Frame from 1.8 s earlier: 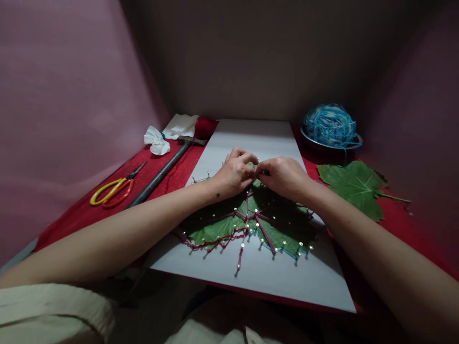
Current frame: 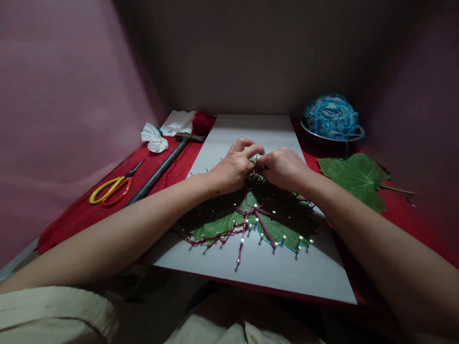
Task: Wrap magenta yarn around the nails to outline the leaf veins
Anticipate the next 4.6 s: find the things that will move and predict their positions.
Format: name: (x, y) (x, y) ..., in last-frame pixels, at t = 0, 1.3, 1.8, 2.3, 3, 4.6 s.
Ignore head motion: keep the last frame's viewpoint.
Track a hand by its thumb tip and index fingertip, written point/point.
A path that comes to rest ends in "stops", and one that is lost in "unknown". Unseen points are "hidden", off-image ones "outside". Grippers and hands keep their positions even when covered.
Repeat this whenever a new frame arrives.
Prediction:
magenta yarn: (255, 166) (256, 163) (254, 174) (251, 173) (247, 174) (246, 165)
left hand: (250, 171)/(254, 177) (250, 171)/(251, 177) (250, 174)/(251, 180) (248, 174)/(250, 179) (240, 175)/(242, 182) unknown
right hand: (261, 169)/(257, 172) (263, 163)/(256, 168) (264, 174)/(253, 181) (264, 174)/(253, 181) (260, 177)/(248, 182) (252, 165)/(250, 171)

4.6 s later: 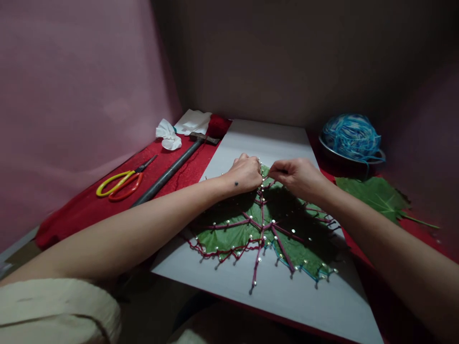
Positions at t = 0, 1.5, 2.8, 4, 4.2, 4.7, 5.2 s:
right hand: (272, 177)/(269, 183) (269, 166)/(268, 168) (266, 179)/(264, 183) (259, 172)/(262, 175) (258, 172)/(260, 175) (255, 174)/(259, 178) (258, 181)/(262, 183)

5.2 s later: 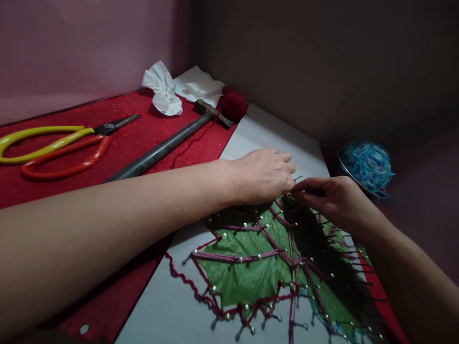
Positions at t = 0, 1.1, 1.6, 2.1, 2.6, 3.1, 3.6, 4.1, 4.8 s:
magenta yarn: (293, 189) (311, 186) (310, 185) (310, 186) (307, 185) (300, 181) (290, 186) (299, 192) (303, 197)
left hand: (280, 189)/(276, 191) (301, 187)/(294, 190) (298, 187)/(288, 191) (298, 189)/(288, 191) (292, 180)/(284, 188) (283, 183)/(274, 190) (282, 184)/(272, 187) (306, 182)/(292, 184) (294, 198)/(284, 201)
right hand: (294, 196)/(291, 198) (317, 188)/(312, 190) (317, 185)/(309, 186) (319, 187)/(310, 187) (317, 191)/(309, 191) (328, 191)/(312, 191) (308, 213)/(293, 218) (306, 221)/(293, 219) (305, 222)/(293, 221)

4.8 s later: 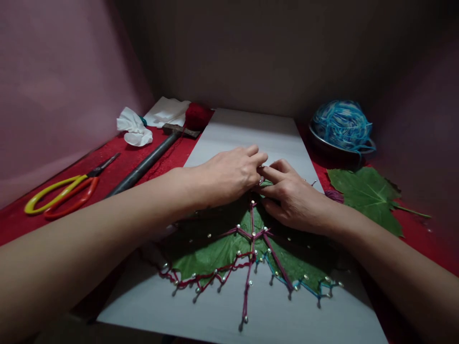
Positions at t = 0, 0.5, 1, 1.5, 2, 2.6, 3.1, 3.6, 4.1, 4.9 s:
magenta yarn: (258, 179) (261, 178) (256, 175) (248, 169) (247, 167) (248, 167) (248, 165) (249, 165) (254, 165) (263, 142)
left hand: (249, 182)/(244, 186) (257, 175)/(258, 180) (254, 164)/(254, 167) (243, 160)/(242, 164) (242, 162)/(242, 167) (237, 162)/(239, 166) (239, 163)/(238, 165) (240, 164)/(238, 165) (242, 162)/(240, 164) (233, 162)/(233, 166)
right hand: (264, 200)/(256, 202) (267, 199)/(257, 202) (266, 198)/(252, 195) (267, 191)/(251, 186) (260, 192)/(251, 194) (261, 196)/(250, 196) (261, 195)/(250, 195) (260, 194)/(253, 197) (262, 175)/(256, 179) (286, 127)/(280, 128)

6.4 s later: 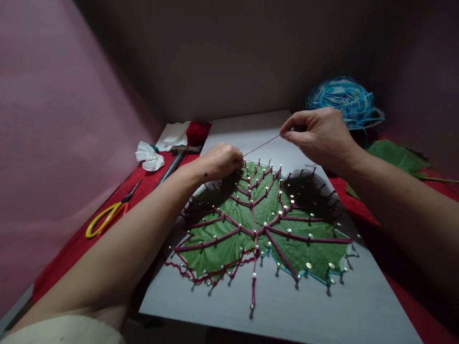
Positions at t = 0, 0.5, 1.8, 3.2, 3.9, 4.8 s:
magenta yarn: (261, 145) (247, 159) (238, 163) (233, 156) (242, 162) (231, 162)
left hand: (237, 166)/(240, 170) (231, 167)/(232, 170) (225, 161)/(231, 163) (222, 164)/(226, 166) (227, 162)/(235, 165) (227, 163)/(227, 167)
right hand: (284, 134)/(279, 136) (264, 159)/(256, 159) (234, 193)/(241, 194) (240, 155)/(238, 158) (253, 163)/(250, 169) (241, 159)/(235, 163)

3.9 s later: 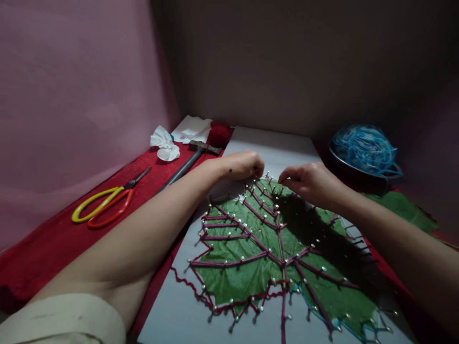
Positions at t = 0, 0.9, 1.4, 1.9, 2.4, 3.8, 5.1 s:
magenta yarn: (270, 178) (259, 175) (262, 177) (264, 174) (266, 177) (264, 177) (267, 178)
left hand: (254, 174)/(259, 178) (253, 175)/(251, 178) stops
right hand: (286, 183)/(279, 188) (272, 175)/(260, 177) (279, 185)/(269, 189) (278, 172)/(272, 174) (286, 182)/(276, 184) (283, 186)/(274, 189) (285, 187)/(275, 192)

